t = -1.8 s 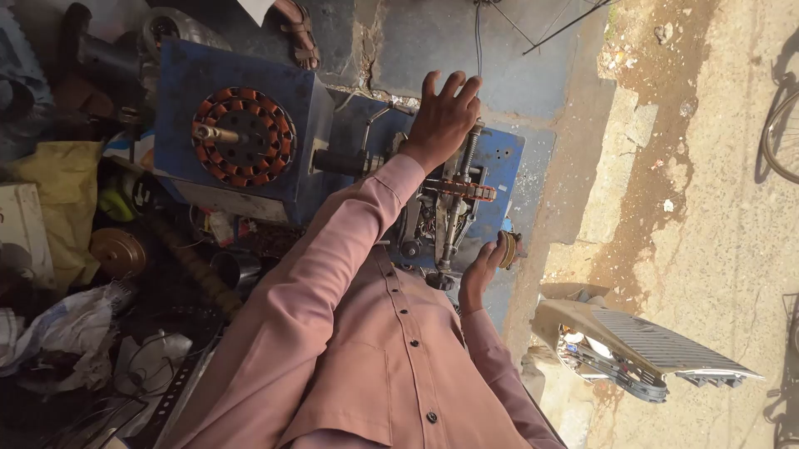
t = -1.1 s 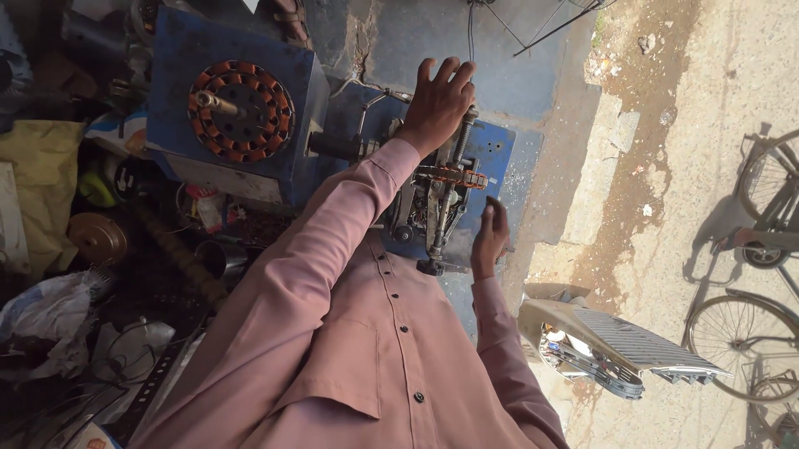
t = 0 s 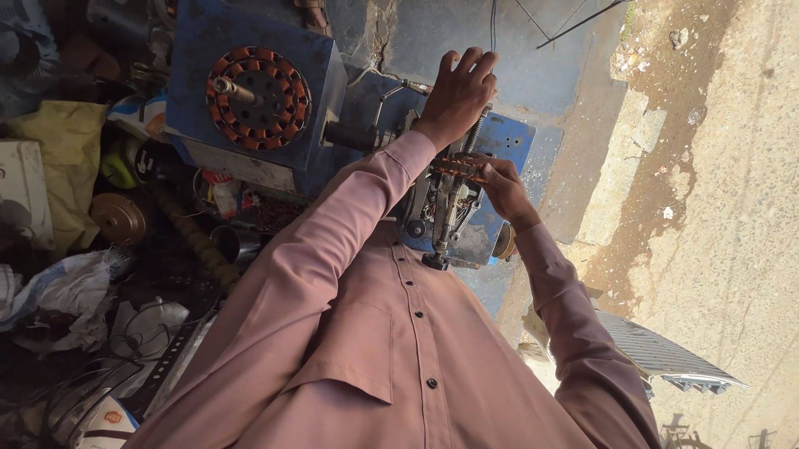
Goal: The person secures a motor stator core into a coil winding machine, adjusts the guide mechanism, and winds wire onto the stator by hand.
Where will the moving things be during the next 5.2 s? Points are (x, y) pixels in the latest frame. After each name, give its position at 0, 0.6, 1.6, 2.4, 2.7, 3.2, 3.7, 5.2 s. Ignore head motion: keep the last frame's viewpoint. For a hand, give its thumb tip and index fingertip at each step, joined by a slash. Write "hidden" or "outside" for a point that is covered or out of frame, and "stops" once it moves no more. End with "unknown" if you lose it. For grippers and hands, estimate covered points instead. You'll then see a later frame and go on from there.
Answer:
left hand: (489, 92)/(482, 88) (503, 97)/(504, 69) (138, 148)/(135, 156) (334, 204)/(333, 200) (338, 211)/(338, 206) (184, 169)/(191, 149) (186, 112)/(197, 99) (185, 115)/(193, 104)
right hand: (485, 166)/(466, 163) (487, 160)/(461, 151) (493, 142)/(489, 136) (470, 150)/(478, 132) (469, 152)/(483, 129) (470, 150)/(488, 133) (477, 151)/(492, 136) (483, 153)/(496, 148)

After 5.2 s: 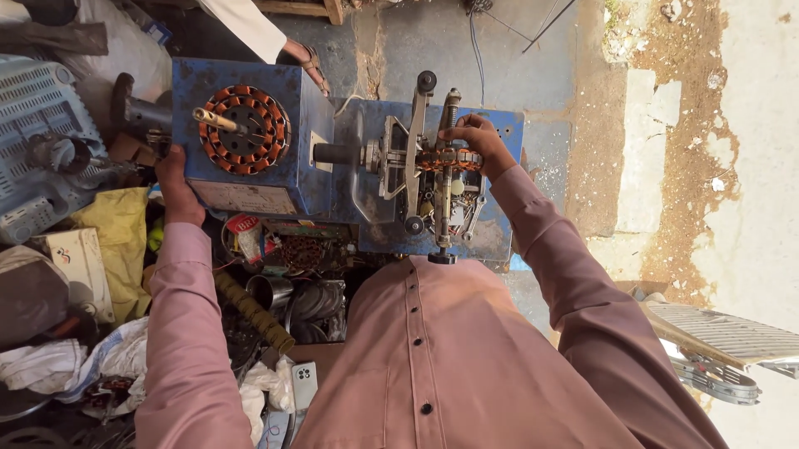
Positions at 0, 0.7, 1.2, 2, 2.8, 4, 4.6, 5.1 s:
right hand: (446, 135)/(460, 128) (444, 136)/(460, 131) (445, 137)/(459, 131) (444, 137)/(459, 131) (445, 136)/(447, 110) stops

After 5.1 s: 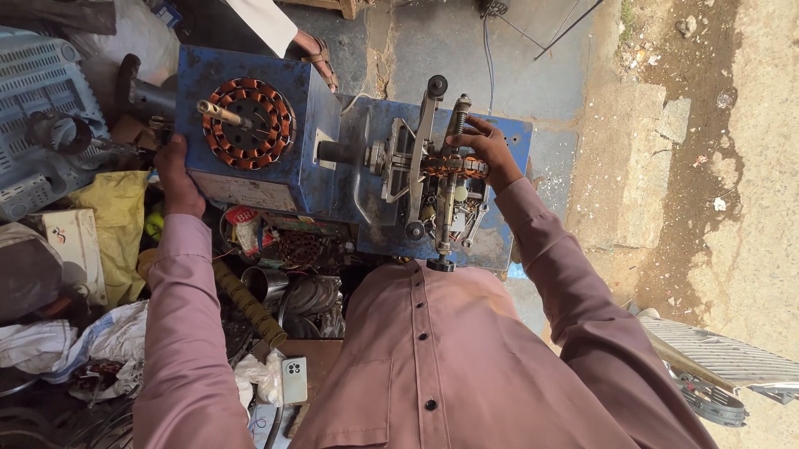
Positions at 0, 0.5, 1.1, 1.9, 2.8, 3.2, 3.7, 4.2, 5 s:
left hand: (177, 140)/(185, 136) (174, 140)/(187, 133) (177, 142)/(193, 142) (185, 134)/(201, 130) (185, 133)/(199, 126) (179, 135)/(195, 131) (182, 134)/(196, 134) (186, 132)/(199, 140) (178, 143)/(188, 149)

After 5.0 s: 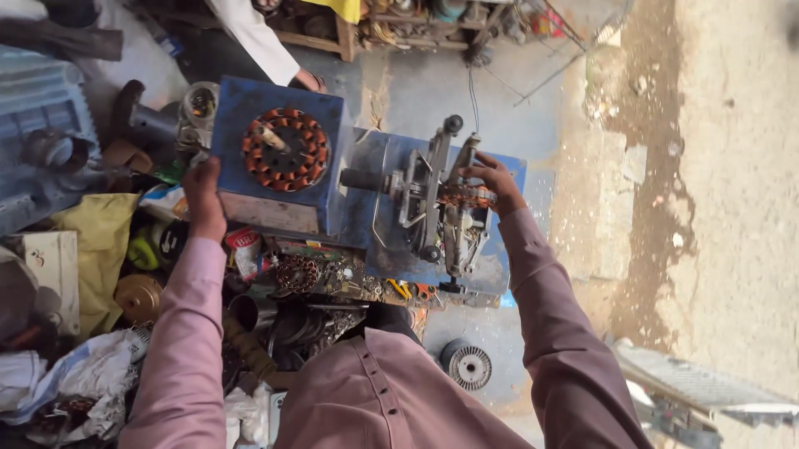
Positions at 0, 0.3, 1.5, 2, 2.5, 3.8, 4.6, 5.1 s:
copper-wound motor stator core: (466, 196) (466, 190) (465, 189) (462, 185) (462, 191) (449, 186) (479, 205) (481, 190)
left hand: (210, 162)/(215, 168) (212, 163)/(217, 166) (218, 160)/(224, 167) (214, 159)/(223, 164) (225, 154)/(230, 150) (211, 172)/(199, 168) (337, 202)/(324, 202) (455, 212)/(451, 204)
right hand: (467, 173)/(471, 152) (466, 167)/(465, 146) (465, 168)/(464, 147) (462, 162)/(463, 140) (462, 168)/(464, 152) (469, 186)/(491, 175) (456, 218)/(471, 209) (496, 194)/(503, 179)

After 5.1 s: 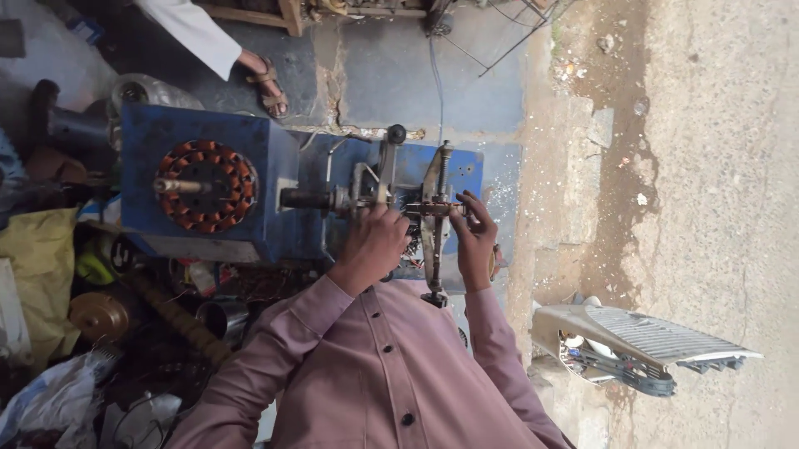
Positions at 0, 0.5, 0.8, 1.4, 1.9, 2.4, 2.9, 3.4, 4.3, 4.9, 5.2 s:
left hand: (408, 240)/(402, 231) (435, 254)/(438, 243) (433, 200)/(426, 200) (431, 197)/(435, 192) (431, 188)/(425, 184) (432, 250)/(436, 229) (431, 229)/(424, 235) (437, 195)/(432, 185) (421, 156)/(421, 164) (414, 147)/(415, 154) (414, 145)/(416, 148)
right hand: (452, 211)/(458, 193) (453, 226)/(450, 218) (431, 240)/(440, 213) (432, 242)/(437, 215) (443, 210)/(439, 198) (451, 201)/(444, 201) (436, 250)/(444, 234) (436, 218)/(433, 215) (466, 206)/(460, 195) (444, 200)/(450, 192) (453, 183)/(459, 172)

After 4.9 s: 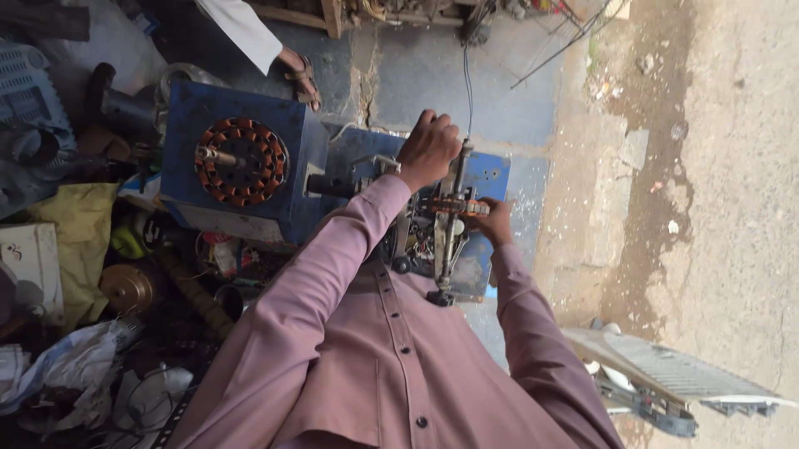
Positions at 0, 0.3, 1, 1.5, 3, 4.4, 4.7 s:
copper-wound motor stator core: (456, 207) (450, 202) (439, 196) (441, 207) (440, 215) (441, 210) (443, 209)
left hand: (447, 145)/(447, 153) (448, 143)/(449, 146) (447, 136)/(452, 138) (459, 156)/(482, 135) (166, 250)/(156, 248) (329, 264)/(333, 261) (269, 254)/(271, 248)
right hand: (466, 205)/(474, 199) (479, 189)/(487, 179) (449, 204)/(437, 193) (481, 164)/(458, 163) (438, 196)/(448, 166) stops

